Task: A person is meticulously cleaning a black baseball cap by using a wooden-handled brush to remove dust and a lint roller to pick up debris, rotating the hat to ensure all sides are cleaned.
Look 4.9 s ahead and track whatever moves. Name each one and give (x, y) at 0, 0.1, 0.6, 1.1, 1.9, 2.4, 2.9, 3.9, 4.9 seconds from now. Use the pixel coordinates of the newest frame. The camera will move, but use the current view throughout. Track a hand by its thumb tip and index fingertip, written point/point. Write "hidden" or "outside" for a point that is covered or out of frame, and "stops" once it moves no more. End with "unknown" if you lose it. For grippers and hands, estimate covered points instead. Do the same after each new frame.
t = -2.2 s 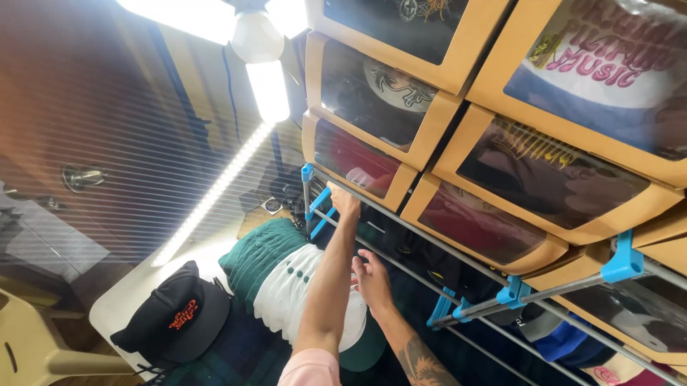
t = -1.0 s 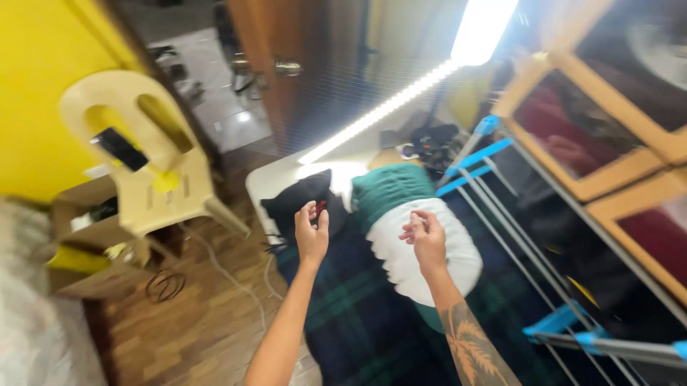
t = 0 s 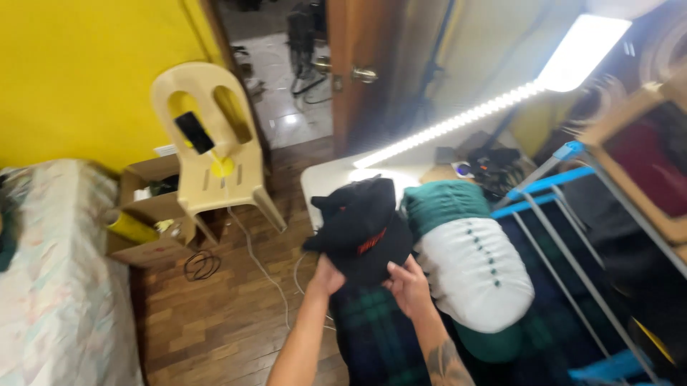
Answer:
black baseball cap with orange lettering: (362, 236) (379, 282) outside outside outside outside outside outside outside
left hand: (334, 237)/(346, 240) (355, 265)/(366, 266) outside outside outside outside outside outside outside
right hand: (387, 264)/(390, 248) (408, 303)/(409, 279) outside outside outside outside outside outside outside

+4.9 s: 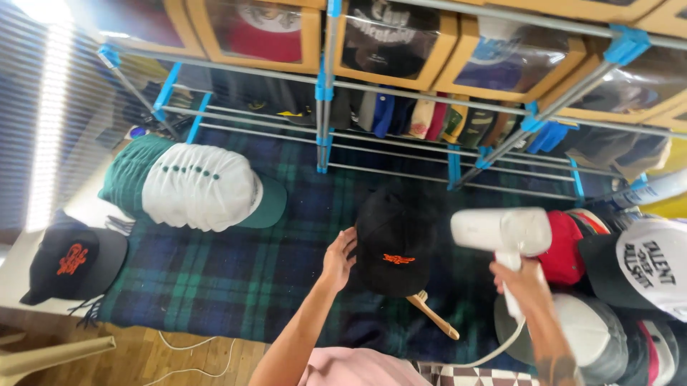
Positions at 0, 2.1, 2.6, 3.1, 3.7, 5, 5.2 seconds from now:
black baseball cap with orange lettering: (395, 242) (396, 228) (389, 242) (399, 243) stops
white handheld steamer: (502, 233) hidden (465, 236) stops
wooden-handled brush: (432, 314) hidden hidden (441, 316) (427, 279) (369, 211) (368, 190)
left hand: (343, 231)/(354, 227) (369, 241)/(355, 219) (366, 262)/(358, 249) (386, 210)/(381, 189) (391, 207)/(384, 186) (372, 267)/(372, 263) (371, 264)/(368, 259)

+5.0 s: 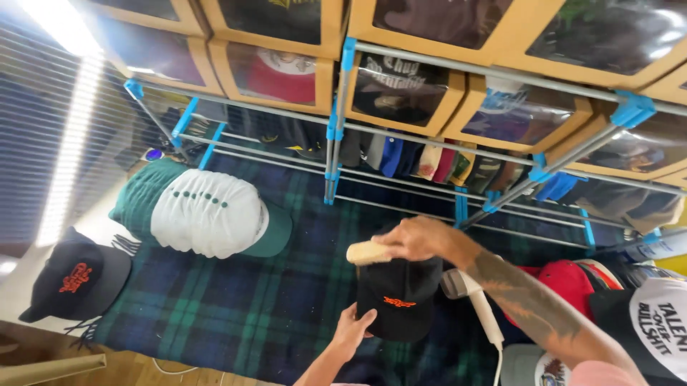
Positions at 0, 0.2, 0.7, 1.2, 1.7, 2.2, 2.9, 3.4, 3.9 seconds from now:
black baseball cap with orange lettering: (398, 289) (400, 284) (400, 296) (397, 287) (394, 279) (383, 264) stops
wooden-handled brush: (376, 252) (375, 230) (392, 247) (349, 265) (454, 228) (445, 284) (450, 256) (432, 308) (432, 308)
left hand: (376, 309)/(375, 304) (375, 306)/(372, 299) (375, 300)/(374, 300) (375, 296)/(375, 295) (356, 280)/(344, 272) (357, 234)/(349, 230) (359, 259)/(344, 254) stops
right hand: (387, 246)/(382, 239) (394, 230)/(384, 226) (415, 247)/(401, 234) (345, 254)/(363, 241) (460, 231)/(454, 224) (446, 300)/(449, 287) (459, 274)/(462, 261) (434, 317)/(423, 311) (429, 321)/(434, 311)

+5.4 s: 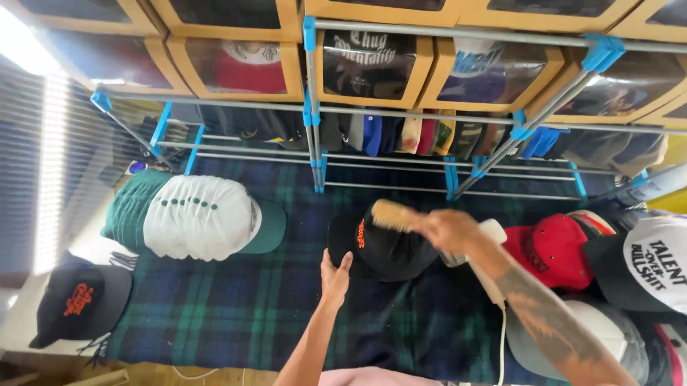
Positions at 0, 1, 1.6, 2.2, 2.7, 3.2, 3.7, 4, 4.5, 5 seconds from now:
wooden-handled brush: (399, 218) (363, 191) (377, 201) (397, 222) (445, 264) (436, 268) (441, 300) (403, 295) (421, 261) (421, 248)
left hand: (348, 253)/(342, 247) (348, 257)/(345, 246) (352, 242)/(349, 235) (350, 238)/(346, 234) (361, 208)/(359, 193) (355, 221)/(347, 204) (352, 225)/(339, 214) stops
right hand: (416, 231)/(418, 233) (360, 222)/(366, 220) (395, 198)/(389, 196) (420, 221)/(423, 220) (451, 279)/(455, 265) (439, 282)/(446, 269) (433, 319)/(446, 301) (408, 323)/(420, 300) (420, 292)/(426, 278) (430, 275)/(430, 257)

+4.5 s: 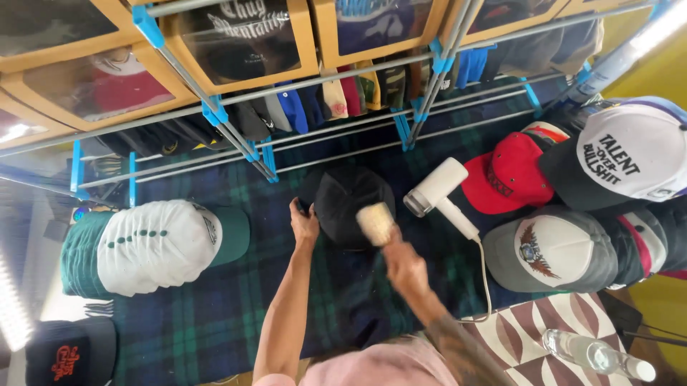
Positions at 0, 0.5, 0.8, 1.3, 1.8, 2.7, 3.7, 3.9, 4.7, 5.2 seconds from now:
black baseball cap with orange lettering: (351, 207) (344, 214) (348, 208) (351, 206) (354, 207) (360, 201) (367, 203) (365, 203) (371, 219) (359, 215)
wooden-handled brush: (379, 226) (373, 215) (414, 184) (400, 240) (410, 214) (423, 224) (416, 206) (420, 173) (408, 202) (421, 209)
left hand: (311, 207)/(295, 201) (309, 207)/(294, 200) (308, 209)/(294, 201) (325, 185)/(326, 165) (319, 155)/(322, 159) (380, 241)/(386, 201) (358, 213)/(337, 190) (362, 216)/(340, 194) (353, 188)/(342, 172) (322, 235)/(319, 231)
right hand: (386, 256)/(387, 241) (390, 238)/(385, 220) (416, 209)/(417, 194) (404, 258)/(407, 244) (411, 233)/(416, 218) (424, 239)/(427, 224) (413, 223)/(423, 204) (409, 196)/(422, 189) (416, 214)/(409, 206) (411, 226)/(419, 231)

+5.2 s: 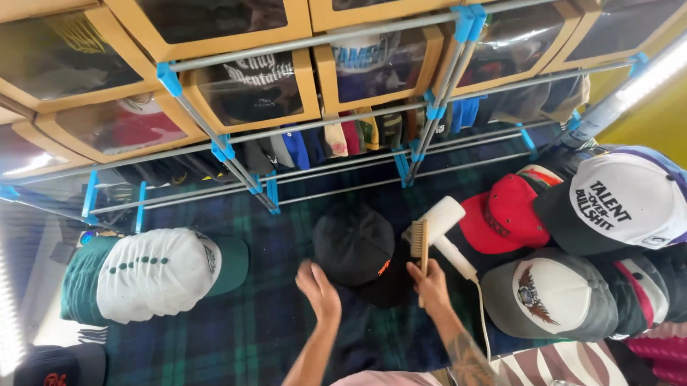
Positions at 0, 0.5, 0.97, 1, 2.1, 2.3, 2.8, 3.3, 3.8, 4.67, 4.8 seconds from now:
black baseball cap with orange lettering: (359, 252) (354, 259) (358, 255) (356, 248) (359, 262) (358, 260) (356, 263) (357, 267) (353, 259) stops
wooden-handled brush: (421, 248) (376, 282) (406, 240) (404, 230) (434, 268) (353, 289) (340, 217) (330, 225) (369, 285) (418, 316) (418, 316)
left hand: (321, 270)/(318, 266) (328, 282)/(317, 289) (330, 277)/(320, 280) (330, 279)/(320, 283) (336, 293)/(328, 301) (337, 298)/(337, 296) (335, 295)/(327, 300) (334, 291)/(327, 298) (333, 292)/(323, 302) (335, 293)/(347, 289) (329, 290)/(344, 287)
right hand: (411, 265)/(419, 271) (396, 292)/(399, 267) (416, 249)/(413, 261) (416, 251)/(411, 257) (442, 281)/(446, 277) (371, 282)/(383, 270) (353, 219)/(368, 214) (341, 221)/(349, 220) (386, 271)/(395, 268) (433, 257)/(451, 246) (436, 252)/(451, 244)

